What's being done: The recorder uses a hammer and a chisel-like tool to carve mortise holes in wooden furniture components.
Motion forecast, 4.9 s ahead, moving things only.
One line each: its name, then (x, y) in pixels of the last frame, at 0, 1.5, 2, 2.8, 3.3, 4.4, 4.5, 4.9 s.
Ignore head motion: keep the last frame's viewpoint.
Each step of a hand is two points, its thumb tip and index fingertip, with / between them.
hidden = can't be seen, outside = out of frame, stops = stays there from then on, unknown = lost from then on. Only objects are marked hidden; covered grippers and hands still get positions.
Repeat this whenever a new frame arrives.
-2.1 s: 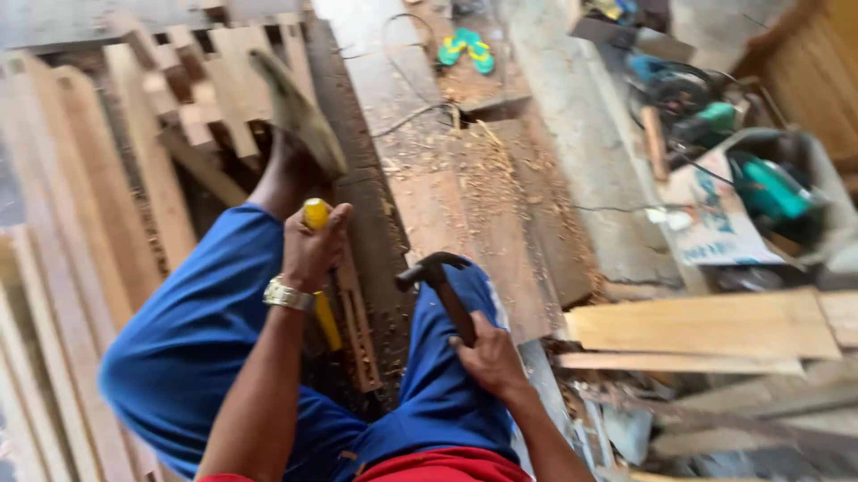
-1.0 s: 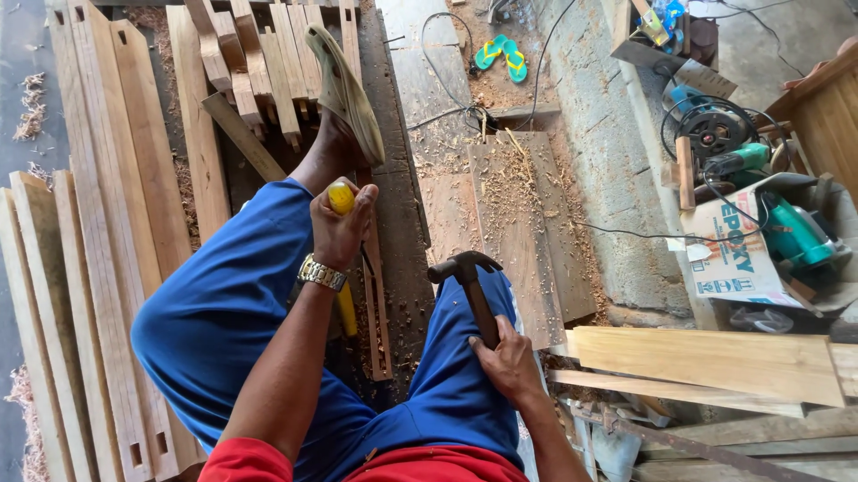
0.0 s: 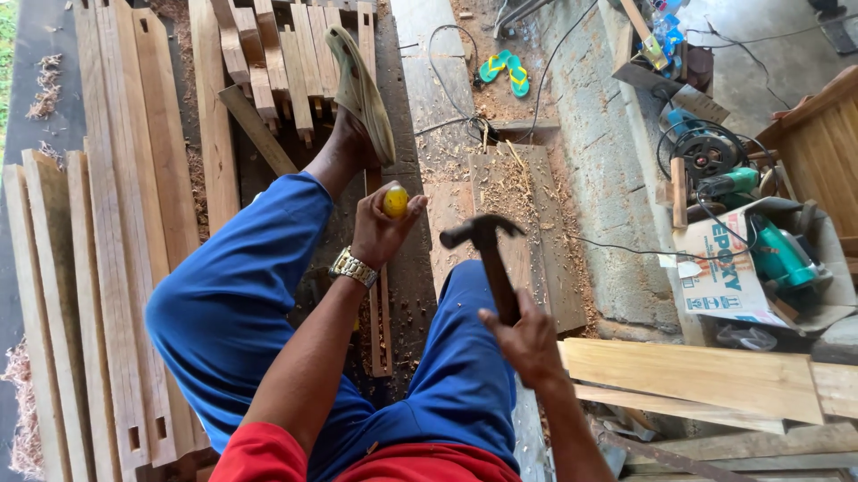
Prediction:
claw hammer with wooden handle: (496, 272) (501, 226) (578, 147) (467, 212) (417, 247) (486, 297) stops
yellow-handled chisel: (395, 205) (390, 221) (385, 225) (383, 231) (382, 239) (358, 194) (344, 198) (341, 197)
left hand: (425, 199)/(406, 211) (415, 215)/(393, 226) (410, 219)/(391, 229) (409, 228)/(393, 232) (401, 234)/(392, 232) (387, 192)/(378, 202) (379, 190)/(369, 201) (373, 185)/(364, 199)
right hand: (480, 314)/(502, 312) (479, 254)/(482, 254) (523, 227)/(551, 220) (457, 272)/(484, 266) (431, 296)/(444, 272) (466, 336)/(481, 338) stops

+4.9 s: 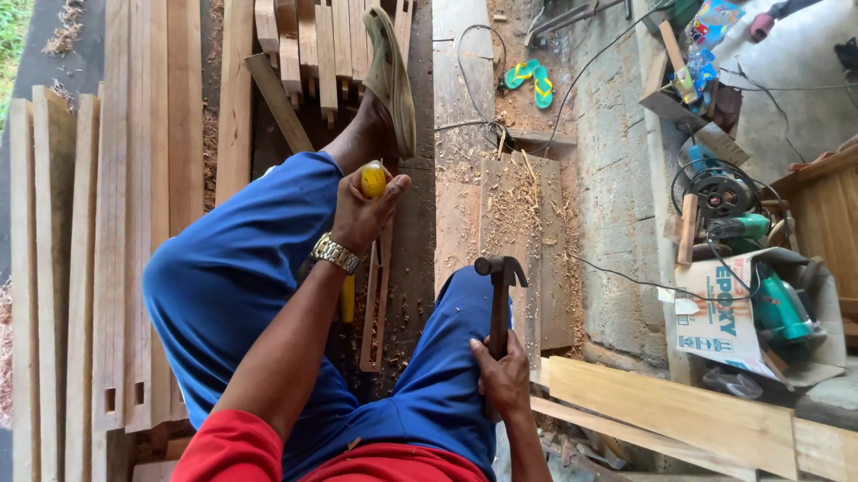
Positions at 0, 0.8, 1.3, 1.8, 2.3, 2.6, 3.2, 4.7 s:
claw hammer with wooden handle: (500, 308) (497, 308) (578, 233) (756, 245) (544, 214) (763, 279) (509, 233) (467, 259)
yellow-handled chisel: (373, 186) (412, 200) (415, 205) (415, 210) (411, 219) stops
left hand: (408, 179)/(394, 192) (441, 199)/(425, 208) (445, 208)/(421, 215) (444, 212)/(423, 216) (438, 219)/(418, 224) (439, 223)/(418, 227) (436, 229)/(419, 229) (432, 231)/(415, 218)
right hand: (473, 340)/(487, 343) (470, 340)/(487, 342) (533, 289)/(560, 282) (640, 240)/(645, 231) (515, 283)/(540, 273) (799, 232)/(767, 284) (490, 296)/(518, 282) (455, 311)/(475, 298)

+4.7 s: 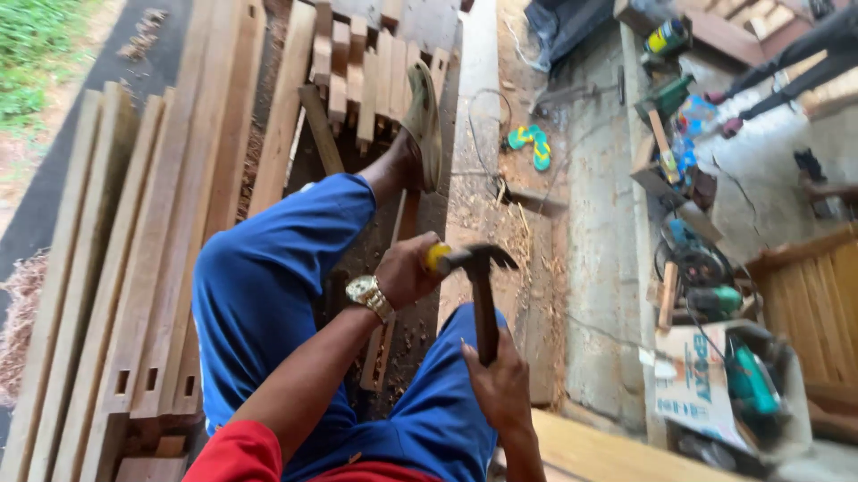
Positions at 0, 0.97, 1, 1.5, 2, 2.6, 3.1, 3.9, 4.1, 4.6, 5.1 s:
claw hammer with wooden handle: (483, 297) (507, 347) (508, 348) (502, 342) (498, 343) (492, 332) (487, 284) (487, 335) (470, 337) (482, 340) (489, 339)
yellow-handled chisel: (434, 258) (448, 259) (446, 256) (450, 259) (443, 258) (437, 258) (440, 266) (424, 258) (434, 260) (451, 268) (451, 266)
left hand: (455, 267)/(440, 253) (461, 277)/(460, 237) (462, 279)/(462, 240) (455, 268)/(466, 247) (457, 275)/(465, 255) (463, 270)/(439, 271) (456, 278)/(444, 280) (453, 268)/(440, 272) (453, 270)/(443, 242) (460, 286)/(467, 235) (472, 280)/(470, 241)
right hand: (467, 346)/(486, 336) (483, 381)/(497, 385) (483, 381)/(496, 384) (479, 376)/(494, 374) (476, 371)/(491, 377) (473, 366)/(503, 360) (496, 334)/(497, 338) (476, 366)/(492, 374) (466, 365)/(478, 377) (475, 368)/(498, 367) (482, 366)/(503, 369)

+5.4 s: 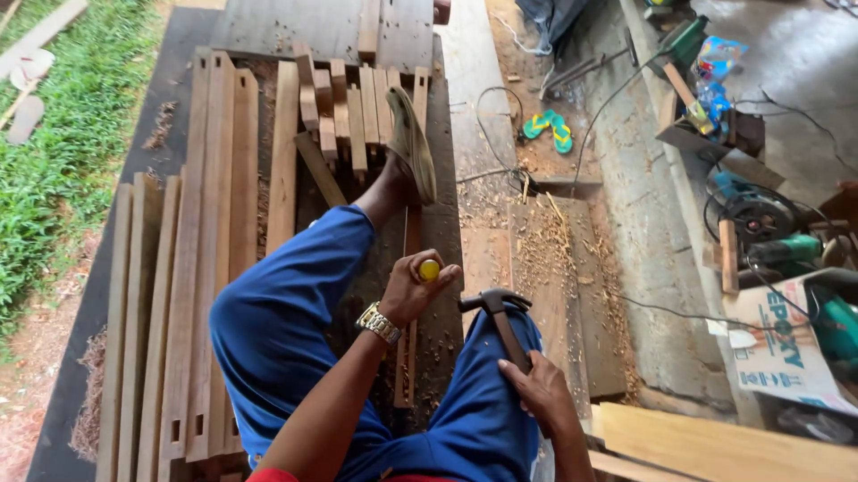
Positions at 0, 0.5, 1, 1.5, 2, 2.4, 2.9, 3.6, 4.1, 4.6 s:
claw hammer with wooden handle: (507, 332) (506, 331) (505, 329) (508, 331) (507, 331) (509, 328) (725, 222) (506, 252) (482, 271) (699, 243)
yellow-handled chisel: (428, 272) (424, 270) (411, 237) (389, 234) (388, 233) (426, 247) (423, 247) (416, 255) stops
left hand: (457, 269)/(441, 278) (447, 254)/(432, 271) (434, 229)/(422, 242) (419, 223)/(409, 236) (418, 221)/(408, 235) (452, 240)/(436, 251) (448, 242)/(432, 251) (435, 246)/(425, 254) (445, 252)/(428, 260) (441, 256)/(425, 263)
right hand: (502, 361)/(524, 365) (501, 360)/(524, 366) (502, 360)/(526, 358) (501, 358)/(530, 355) (500, 359)/(531, 353) (497, 362)/(528, 350) (621, 255)/(652, 254) (496, 317)/(517, 306) (494, 309)/(500, 301) (576, 260)/(618, 263)

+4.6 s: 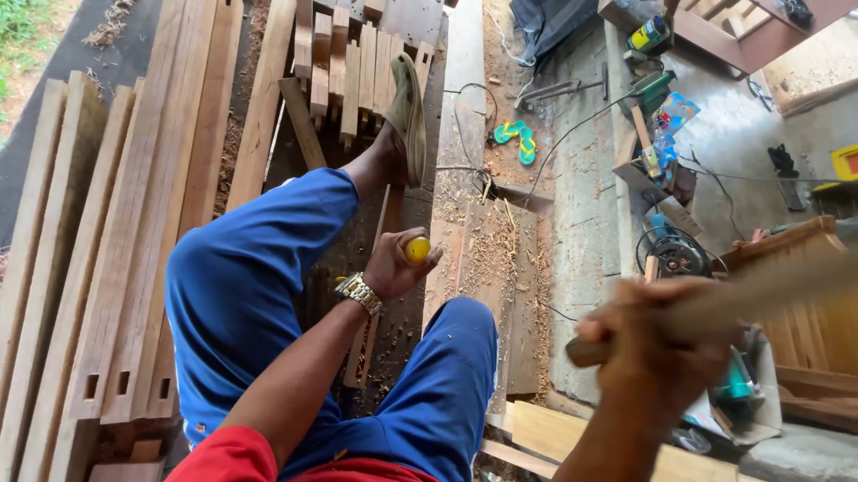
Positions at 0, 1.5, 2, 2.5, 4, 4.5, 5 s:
claw hammer with wooden handle: (744, 297) hidden (431, 293) (477, 328) (469, 346) stops
yellow-handled chisel: (417, 250) (355, 246) (353, 257) (383, 262) (385, 211) (376, 218) (360, 217)
left hand: (441, 251)/(424, 255) (367, 248)/(357, 247) (385, 258)/(374, 262) (420, 263)/(407, 267) (413, 209)/(399, 219) (406, 217)/(400, 222) (392, 215)/(385, 219)

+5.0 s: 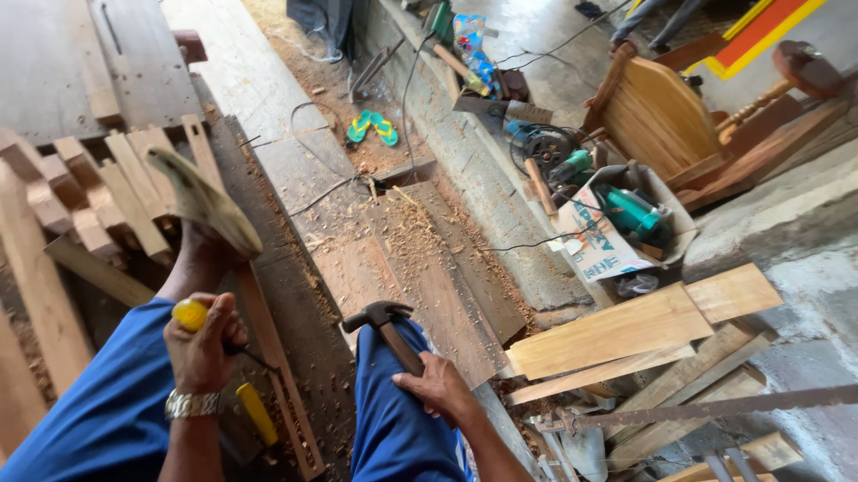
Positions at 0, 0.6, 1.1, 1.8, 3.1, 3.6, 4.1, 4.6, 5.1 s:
claw hammer with wooden handle: (397, 343) (407, 341) (407, 341) (408, 343) (390, 262) (327, 266) (384, 198) (312, 320) (449, 164)
yellow-handled chisel: (197, 320) (214, 314) (216, 312) (223, 313) (268, 301) (271, 301) (270, 308) (272, 324) (264, 323)
left hand: (227, 297)/(226, 304) (240, 288)/(235, 302) (243, 287)/(240, 303) (248, 287)/(248, 305) (296, 286)/(281, 306) (293, 291)/(283, 302) (294, 293)/(281, 312) (293, 309)/(285, 310) (291, 305)/(278, 324)
right hand: (397, 376)/(420, 368) (405, 375)/(428, 370) (405, 376)/(430, 368) (406, 378)/(437, 356) (384, 326)/(402, 312) (353, 326)/(359, 309) (366, 284)/(388, 270) (349, 365)/(355, 336) (357, 268)/(380, 255)

